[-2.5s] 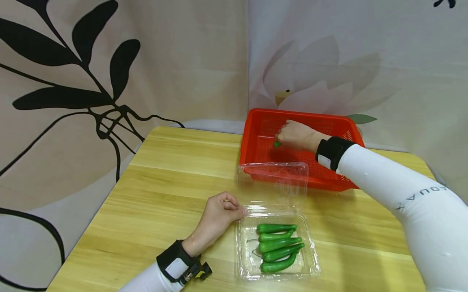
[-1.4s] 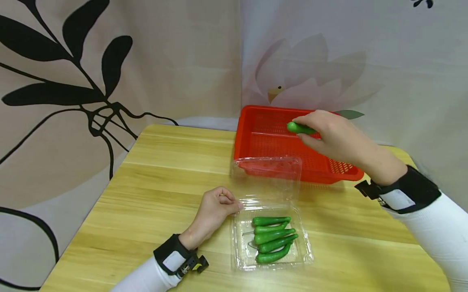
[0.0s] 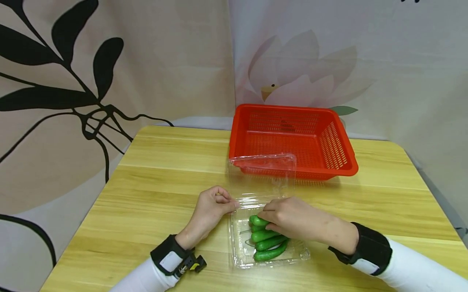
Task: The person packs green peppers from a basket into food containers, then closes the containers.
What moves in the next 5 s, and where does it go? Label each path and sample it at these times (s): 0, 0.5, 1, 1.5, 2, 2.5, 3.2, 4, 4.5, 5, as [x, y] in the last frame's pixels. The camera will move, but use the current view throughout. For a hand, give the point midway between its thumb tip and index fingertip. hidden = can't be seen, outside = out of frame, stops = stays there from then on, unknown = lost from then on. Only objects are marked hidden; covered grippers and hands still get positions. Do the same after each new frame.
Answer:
curved green pepper: [260, 221] [261, 221] [284, 199] stops
clear plastic clamshell container: [266, 222] [266, 222] [266, 222] [268, 223] [271, 221] [272, 218] [272, 215] [275, 218] [276, 211] [275, 205]
left hand: [232, 203] [232, 203] [233, 203] [234, 202] [237, 200] [239, 196] [239, 193] [237, 195] [237, 188] [236, 194]
right hand: [259, 224] [260, 221] [274, 208] [296, 185] [306, 165] [304, 161] [310, 171] [316, 194] [315, 205] [311, 216]

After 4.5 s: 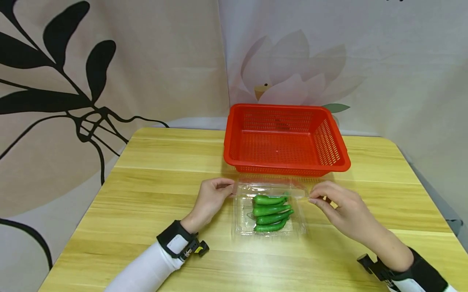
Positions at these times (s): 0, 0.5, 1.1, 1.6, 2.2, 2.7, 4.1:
left hand: [232, 186] [231, 193] [234, 209] stops
right hand: [307, 201] [304, 212] [302, 220] [303, 214] stops

